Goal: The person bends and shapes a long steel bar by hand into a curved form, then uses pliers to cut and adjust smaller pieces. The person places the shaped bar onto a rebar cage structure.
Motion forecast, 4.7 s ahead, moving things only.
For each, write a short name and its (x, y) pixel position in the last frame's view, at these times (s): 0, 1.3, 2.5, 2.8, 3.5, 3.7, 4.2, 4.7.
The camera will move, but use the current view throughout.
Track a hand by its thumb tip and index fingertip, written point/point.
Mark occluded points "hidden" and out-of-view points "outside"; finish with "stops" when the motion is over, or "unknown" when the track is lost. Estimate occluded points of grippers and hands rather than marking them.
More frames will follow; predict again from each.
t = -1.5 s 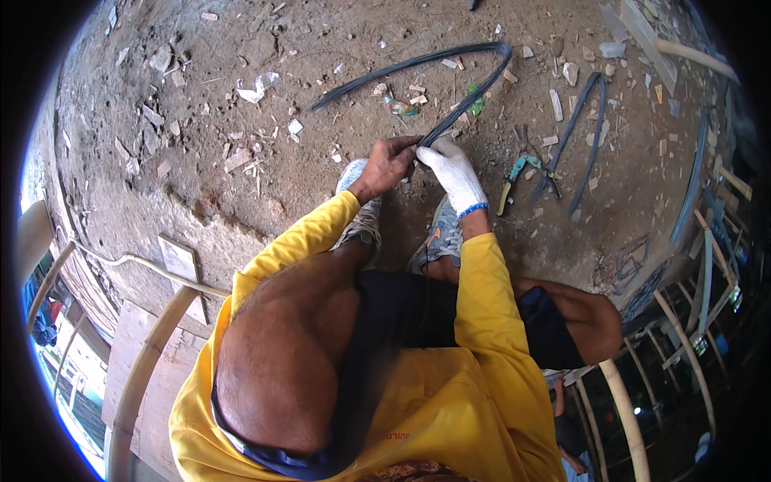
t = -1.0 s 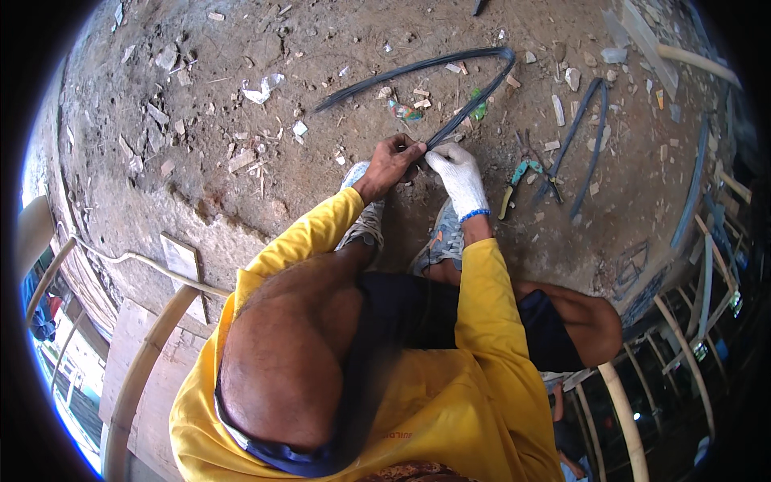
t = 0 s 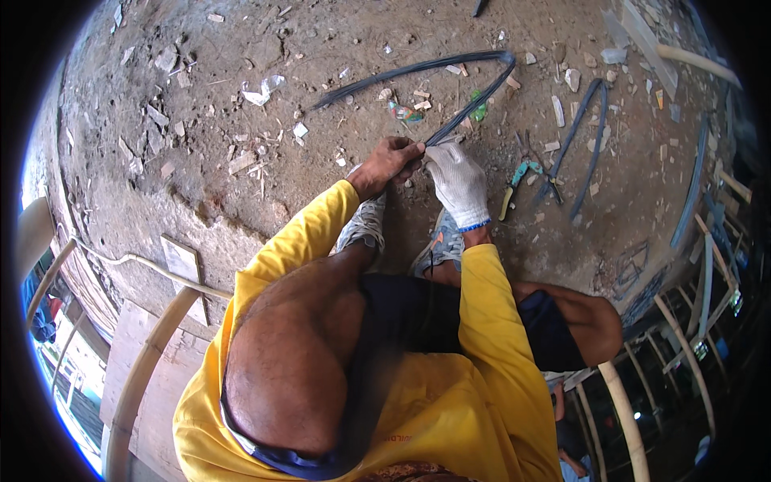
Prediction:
pliers with teal and yellow handles: (525, 167) (525, 167) (523, 165) (561, 157) (465, 211) (463, 210) (484, 178) (498, 130)
left hand: (425, 145)/(420, 159) (427, 152)/(425, 159) (433, 156)/(428, 167) (436, 163)/(425, 167) (425, 182)/(434, 156) (426, 182)/(435, 156) (427, 165)/(415, 153) (411, 147)/(405, 131)
right hand: (433, 162)/(430, 153) (435, 161)/(438, 158) (510, 187)/(544, 159) (547, 165)/(548, 154) (465, 231)/(465, 203) (464, 226)/(464, 205) (480, 203)/(497, 176) (481, 142)/(511, 135)

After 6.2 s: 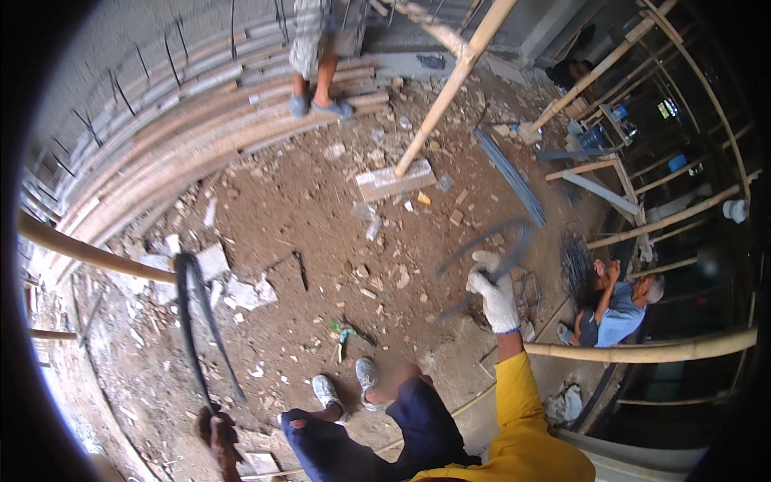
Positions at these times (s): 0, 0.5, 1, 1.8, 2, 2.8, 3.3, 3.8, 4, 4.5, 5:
large bent bundle of dark steel wire: (183, 260) (170, 165) (213, 112) (268, 69) (285, 57) (298, 67) (290, 70) hidden hidden hidden hidden
small bent bundle of dark steel wire: (525, 227) (546, 284) (537, 245) outside hidden hidden hidden outside outside outside outside
left hand: (214, 417)/(217, 409) (184, 433)/(189, 418) (158, 305)/(169, 303) (199, 180)/(205, 192) (229, 149)/(232, 164) (233, 150)/(236, 161) (245, 136)/(247, 149) unknown
right hand: (476, 273)/(475, 259) (548, 269)/(520, 290) (542, 226)/(536, 255) outside outside unknown

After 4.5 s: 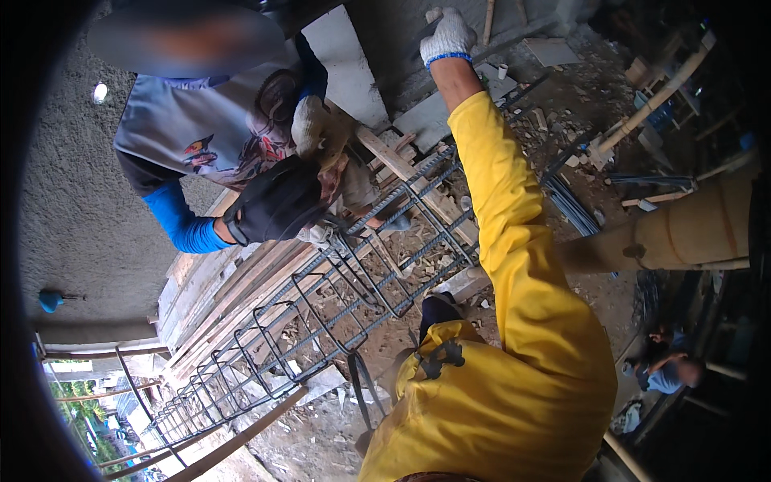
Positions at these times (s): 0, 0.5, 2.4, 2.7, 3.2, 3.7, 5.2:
large bent bundle of dark steel wire: hidden hidden (335, 434) (291, 478) outside outside outside
small bent bundle of dark steel wire: (434, 17) (374, 26) (283, 244) hidden hidden hidden hidden
right hand: (445, 10)/(446, 11) (404, 11)/(403, 11) unknown

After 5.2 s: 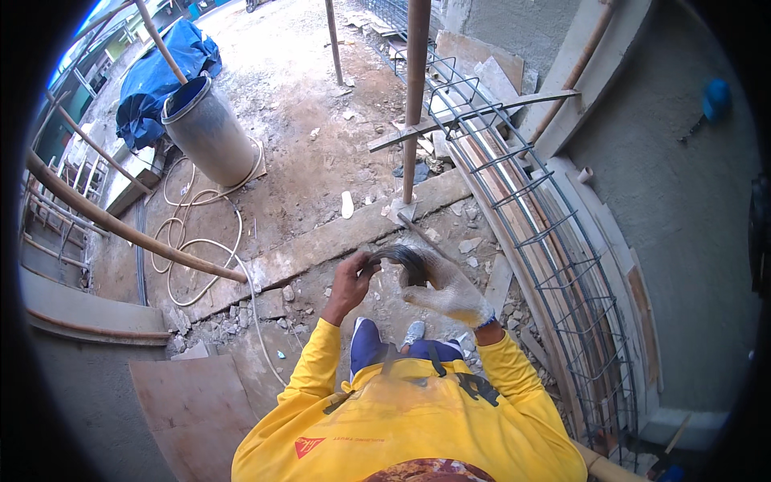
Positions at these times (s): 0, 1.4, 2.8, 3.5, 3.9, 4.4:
large bent bundle of dark steel wire: (404, 255) (423, 56) (422, 133) (408, 133) stops
left hand: (377, 269)/(377, 261) (374, 80)/(374, 78) (374, 146)/(375, 146) (397, 137)/(397, 140) (399, 135)/(396, 134) (396, 134)/(398, 130)
right hand: (408, 292)/(401, 263) (398, 81)/(400, 87) (413, 136)/(420, 146) (409, 133)/(415, 133) stops

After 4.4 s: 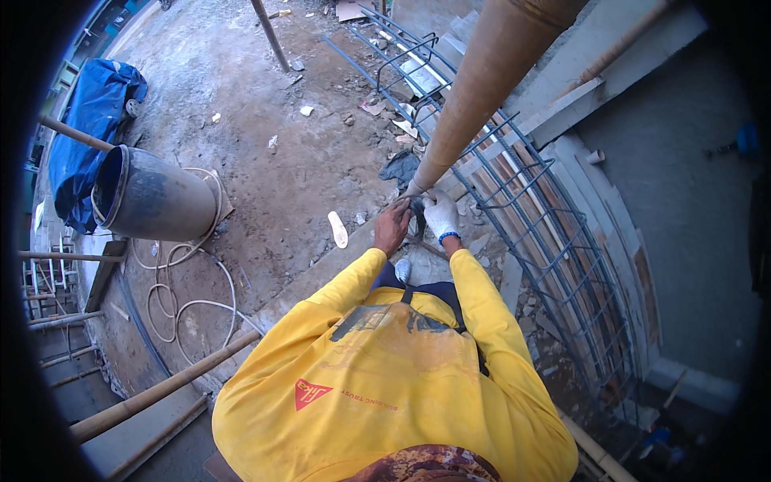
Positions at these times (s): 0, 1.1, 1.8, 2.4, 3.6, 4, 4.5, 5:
left hand: (409, 212)/(408, 200) (396, 221)/(396, 214) (396, 228)/(392, 215) (396, 226)/(396, 213) (394, 223)/(390, 216) (395, 224)/(389, 214) stops
right hand: (424, 201)/(427, 196) (404, 234)/(404, 225) (411, 219)/(412, 218) (404, 222)/(405, 214) (405, 226)/(406, 220) (407, 224)/(404, 219) (434, 205)/(429, 202) (438, 193)/(430, 193)

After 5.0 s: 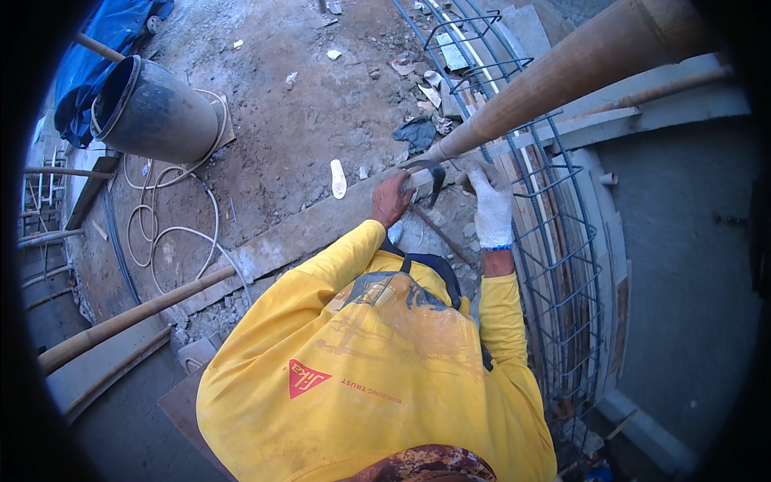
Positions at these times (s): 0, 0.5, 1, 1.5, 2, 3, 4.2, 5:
single thin strand of tie wire: (455, 172) (546, 180) (590, 286) (502, 444) (387, 454) (366, 448) outside (348, 447)
left hand: (414, 191)/(408, 173) (413, 192)/(408, 174) (302, 163)/(296, 151) (479, 461)/(509, 467) (361, 453)/(384, 454) (234, 368)/(246, 375) (337, 479)/(353, 474) (308, 450)/(315, 463)
right hand: (474, 166)/(464, 164) (632, 212)/(619, 196) (663, 318)/(660, 300) (503, 436)/(498, 423) (396, 460)/(390, 454) outside outside (361, 465)/(363, 459)

